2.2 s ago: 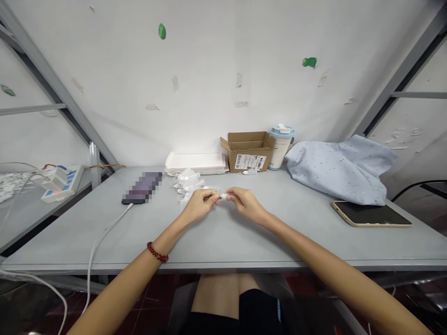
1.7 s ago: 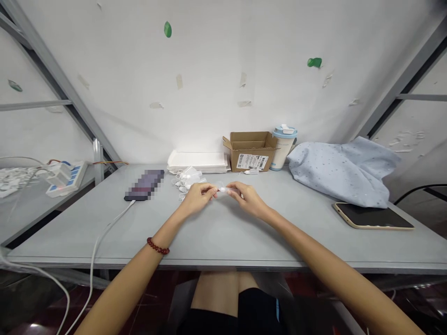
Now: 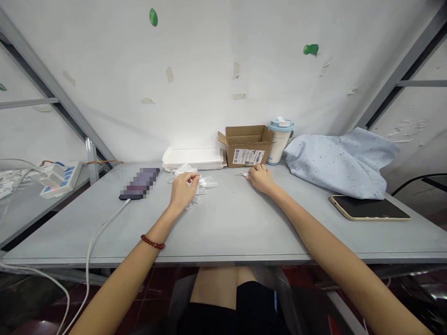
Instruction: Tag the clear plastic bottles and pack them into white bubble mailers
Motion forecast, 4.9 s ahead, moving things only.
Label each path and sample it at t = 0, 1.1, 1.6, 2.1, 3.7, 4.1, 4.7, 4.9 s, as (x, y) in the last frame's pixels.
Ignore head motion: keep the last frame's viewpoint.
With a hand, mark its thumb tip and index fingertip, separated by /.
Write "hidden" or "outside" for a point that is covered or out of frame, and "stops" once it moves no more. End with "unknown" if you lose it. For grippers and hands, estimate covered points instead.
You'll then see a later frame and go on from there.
small clear plastic bottle: (200, 179) (218, 185) (219, 186) (219, 191) hidden hidden hidden hidden
small white tag: (245, 174) (220, 186) (220, 186) (220, 190) hidden hidden hidden hidden
left hand: (198, 178)/(200, 178) (213, 183)/(214, 189) (215, 184)/(213, 191) (216, 190)/(214, 198) (197, 178)/(200, 178) (191, 174)/(194, 176) stops
right hand: (247, 176)/(248, 175) (224, 187)/(224, 190) (224, 187)/(223, 192) (224, 191)/(222, 195) outside/(228, 323) (188, 177)/(184, 180) (213, 159)/(213, 161) (216, 156)/(213, 159)

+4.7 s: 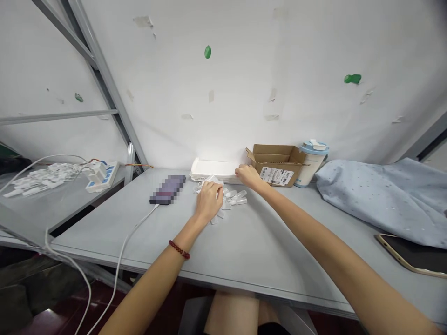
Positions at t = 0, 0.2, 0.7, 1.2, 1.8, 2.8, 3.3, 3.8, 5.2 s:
white bubble mailer: (217, 168) (215, 169) (235, 169) (278, 202) (283, 204) (286, 206) (283, 206) (284, 206) (288, 207)
small clear plastic bottle: hidden hidden hidden hidden hidden (207, 189) (238, 191) hidden hidden
left hand: (221, 189)/(225, 190) (222, 186)/(225, 188) (213, 163)/(210, 162) (253, 198)/(246, 203) (230, 181)/(230, 181) (211, 186)/(204, 189) (240, 189)/(237, 196) (202, 181)/(199, 183) (231, 185)/(230, 188)
right hand: (239, 174)/(238, 176) (242, 172)/(239, 173) (266, 188)/(257, 188) (262, 212)/(262, 184) (265, 207)/(262, 187) (268, 205)/(263, 188) (265, 206)/(261, 189) (266, 205)/(263, 189) (268, 203)/(265, 189)

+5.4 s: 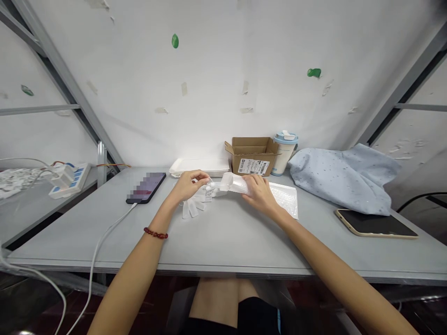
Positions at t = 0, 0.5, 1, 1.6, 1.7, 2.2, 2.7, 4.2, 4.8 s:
white bubble mailer: (260, 194) (255, 195) (254, 197) (255, 196) (254, 197) (258, 195) (259, 195) (257, 200) (239, 195)
small clear plastic bottle: (210, 181) (215, 182) (219, 188) hidden hidden hidden hidden hidden hidden
small clear plastic bottle: hidden hidden hidden hidden hidden (187, 178) (189, 166) (219, 189) hidden
left hand: (209, 179)/(210, 181) (213, 179)/(215, 181) (219, 184)/(222, 183) (219, 183)/(220, 186) (204, 176)/(204, 178) (186, 181)/(184, 181) (188, 173)/(186, 171) (224, 196)/(221, 195) (220, 191)/(213, 191)
right hand: (245, 193)/(241, 180) (240, 196)/(236, 184) (238, 199)/(232, 188) (239, 197)/(234, 186) (240, 196)/(234, 185) (240, 194)/(236, 183) (241, 194)/(237, 182) (231, 201)/(226, 190) (234, 199)/(226, 182)

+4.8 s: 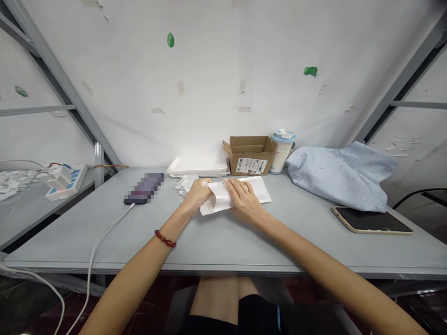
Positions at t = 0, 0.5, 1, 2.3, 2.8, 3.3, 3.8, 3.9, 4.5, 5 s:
white bubble mailer: (236, 195) (250, 187) (255, 181) (257, 187) (236, 193) stops
white bubble mailer: (198, 165) (198, 165) (198, 165) (197, 164) (197, 162) (228, 181) (233, 172) (232, 172) (260, 191) (265, 188)
left hand: (218, 191)/(211, 191) (221, 175)/(223, 187) (230, 188)/(232, 191) (205, 176)/(210, 177) (203, 170)/(208, 166) (239, 189)/(245, 189) (201, 168)/(200, 163) (202, 171)/(204, 168) (235, 192)/(232, 187) (209, 178)/(209, 181)
right hand: (232, 198)/(224, 181) (241, 190)/(231, 189) (239, 181)/(240, 173) (252, 192)/(238, 189) (241, 188)/(238, 176) (247, 184)/(243, 178) (255, 180)/(244, 174) (254, 183)/(242, 174) (236, 205)/(234, 174) (249, 188)/(246, 170)

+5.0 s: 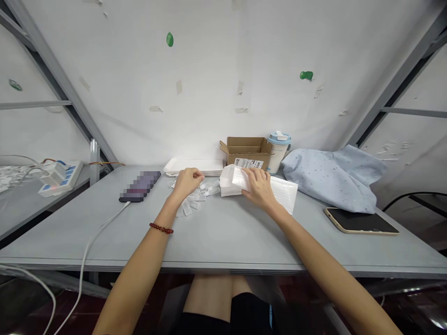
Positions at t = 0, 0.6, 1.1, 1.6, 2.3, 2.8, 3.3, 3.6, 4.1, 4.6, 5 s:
small clear plastic bottle: hidden (201, 186) (209, 174) (222, 180) hidden hidden hidden hidden hidden hidden hidden
small clear plastic bottle: hidden hidden hidden hidden (208, 183) (213, 173) (221, 180) hidden hidden hidden hidden
small clear plastic bottle: hidden hidden hidden hidden hidden hidden hidden hidden (213, 192) (212, 192) (214, 176)
left hand: (205, 177)/(205, 180) (199, 182)/(197, 184) (204, 171)/(205, 174) (220, 180)/(223, 180) (206, 180)/(209, 185) (208, 171)/(210, 172) (220, 181)/(223, 182) (224, 186)/(229, 187) (208, 193)/(211, 193) (208, 190)/(208, 195) (206, 174)/(207, 177)
right hand: (244, 188)/(242, 170) (244, 190)/(240, 174) (245, 191)/(240, 174) (240, 193)/(235, 177) (242, 191)/(239, 176) (244, 190)/(241, 175) (239, 193)/(235, 178) (237, 195)/(231, 180) (243, 190)/(239, 176) stops

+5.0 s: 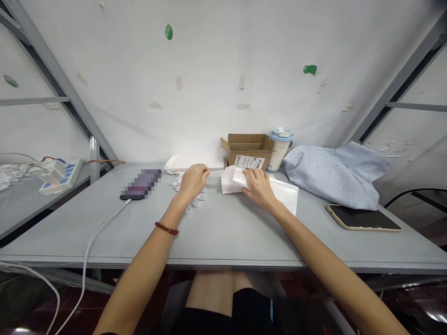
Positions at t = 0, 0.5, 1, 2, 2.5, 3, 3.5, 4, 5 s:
white bubble mailer: (261, 189) (256, 190) (257, 189) (260, 185) (267, 184) (261, 204) (258, 204) stops
small clear plastic bottle: (215, 173) (224, 182) hidden hidden hidden hidden hidden hidden hidden
left hand: (207, 171)/(208, 174) (223, 185)/(225, 192) (222, 176)/(218, 172) (226, 187)/(235, 180) (238, 187)/(231, 193) (233, 206)/(228, 211) (227, 206)/(225, 215) (220, 190)/(218, 198) (208, 166)/(210, 169)
right hand: (246, 187)/(242, 174) (238, 193)/(232, 180) (240, 190)/(234, 176) (246, 181)/(238, 182) (248, 173)/(246, 170) (238, 191)/(236, 191) stops

